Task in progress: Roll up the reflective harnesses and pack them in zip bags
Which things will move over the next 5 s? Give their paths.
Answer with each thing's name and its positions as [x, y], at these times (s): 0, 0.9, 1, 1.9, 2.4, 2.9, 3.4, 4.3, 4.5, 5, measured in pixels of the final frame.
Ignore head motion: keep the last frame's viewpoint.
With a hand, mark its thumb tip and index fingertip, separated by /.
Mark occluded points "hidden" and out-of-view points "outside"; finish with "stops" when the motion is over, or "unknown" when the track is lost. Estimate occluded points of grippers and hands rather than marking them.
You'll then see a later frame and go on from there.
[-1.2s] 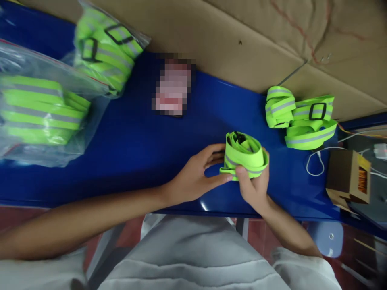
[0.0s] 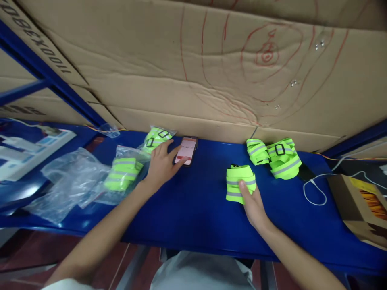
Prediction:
neon green reflective harness: [241, 183] [228, 193] [232, 193] [220, 208] [225, 206] [228, 209] [220, 229] [219, 218] [225, 222] [230, 225]
clear zip bag: [77, 172] [77, 172] [77, 172] [180, 170] [187, 189] [191, 190] [186, 203] [173, 209] [179, 209] [189, 209]
left hand: [186, 159]/[184, 148] [220, 200]/[219, 172] [194, 181]/[192, 159] [166, 160]/[152, 152] [159, 185]/[142, 173] [208, 218]/[203, 216] [199, 226]/[198, 234] [205, 230]/[204, 196] [210, 234]/[208, 199] [221, 241]/[223, 203]
right hand: [241, 182]/[238, 173] [232, 190]/[225, 182] [232, 189]/[227, 182] [226, 203]/[214, 193] [228, 201]/[217, 196] [232, 204]/[216, 202] [228, 238]/[207, 213] [217, 222]/[211, 212] [220, 223]/[219, 221] [222, 228]/[226, 225]

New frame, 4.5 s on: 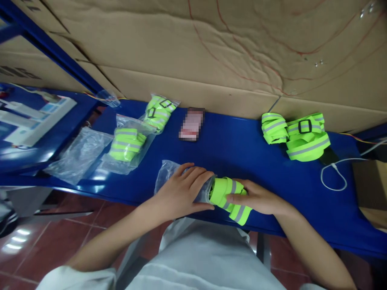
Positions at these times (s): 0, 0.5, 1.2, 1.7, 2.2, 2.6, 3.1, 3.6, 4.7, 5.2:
neon green reflective harness: [230, 198] [235, 201] [234, 196] [232, 175] [232, 184] [229, 189] [230, 173] [220, 176] [206, 175] [204, 174]
clear zip bag: [183, 182] [193, 183] [202, 176] [199, 160] [206, 167] [205, 173] [204, 166] [205, 171] [205, 175] [207, 176]
left hand: [213, 207]/[213, 175] [224, 213]/[229, 180] [221, 196]/[244, 175] [222, 179]/[231, 154] [228, 195]/[234, 165] [222, 203]/[232, 174] [225, 183]/[227, 156] [227, 188]/[233, 164] [227, 190]/[234, 164] [233, 195]/[236, 169]
right hand: [225, 199]/[223, 196] [227, 204]/[231, 200] [229, 189]/[232, 192] [234, 169]/[229, 173] [232, 175]/[239, 186] [232, 179]/[241, 190] [236, 171]/[233, 162] [227, 178]/[232, 170] [238, 181]/[226, 179] [237, 186]/[225, 179]

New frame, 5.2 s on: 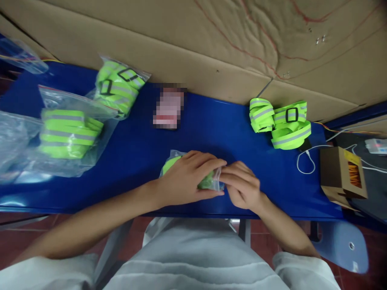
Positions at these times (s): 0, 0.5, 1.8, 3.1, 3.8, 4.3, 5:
neon green reflective harness: [189, 172] [194, 173] [192, 175] [193, 185] [194, 193] stops
clear zip bag: [192, 172] [197, 172] [196, 172] [199, 183] [199, 191] stops
left hand: [222, 192]/[225, 164] [212, 166]/[213, 145] [208, 142]/[206, 147] [216, 160]/[214, 160] [215, 164]/[218, 166] [215, 167]/[219, 166] [214, 161]/[220, 163]
right hand: [226, 183]/[214, 177] [220, 179]/[217, 177] [225, 165]/[227, 169] [221, 170]/[224, 173] [216, 174]/[219, 173] [217, 173]/[219, 173] [219, 173]/[219, 172]

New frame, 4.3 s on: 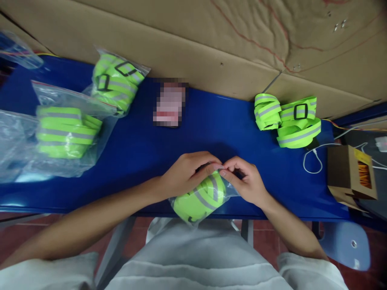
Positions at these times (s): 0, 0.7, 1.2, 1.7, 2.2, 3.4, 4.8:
neon green reflective harness: [199, 197] [200, 195] [202, 191] [205, 180] outside [65, 70] [65, 70]
clear zip bag: [202, 195] [203, 193] [205, 188] [212, 177] outside [67, 68] [67, 68]
neon green reflective harness: [268, 112] [268, 112] [268, 112] [268, 112] [268, 112] [263, 117] [207, 165]
left hand: [218, 167]/[222, 166] [218, 161]/[224, 163] [218, 161]/[223, 149] [197, 200]/[204, 171] [45, 84]/outside [212, 168]/[217, 166] [201, 137]/[196, 134]
right hand: [221, 173]/[223, 173] [223, 173]/[223, 172] [230, 169]/[229, 171] [239, 169]/[228, 166] [228, 162]/[223, 165] [248, 119]/[260, 108] [210, 203]/[210, 163]

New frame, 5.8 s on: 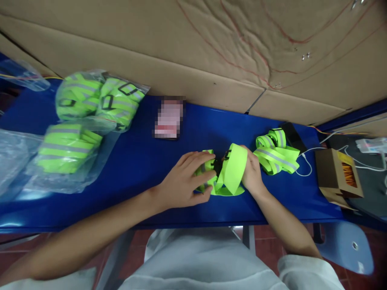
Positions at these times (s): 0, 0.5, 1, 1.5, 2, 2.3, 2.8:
neon green reflective harness: [221, 172] [221, 170] [221, 175] [208, 176] [212, 169] [201, 169] [207, 172]
left hand: [210, 186]/[216, 177] [206, 181]/[215, 180] [210, 176]/[211, 165] [209, 177]/[208, 163] [204, 169]/[200, 164] [208, 176]/[204, 168] [210, 177]/[206, 170]
right hand: [240, 150]/[229, 154] [247, 144]/[235, 150] [238, 159]/[231, 161] [233, 161]/[225, 165] [270, 156]/[273, 150] [207, 185]/[206, 167] [217, 176]/[222, 176]

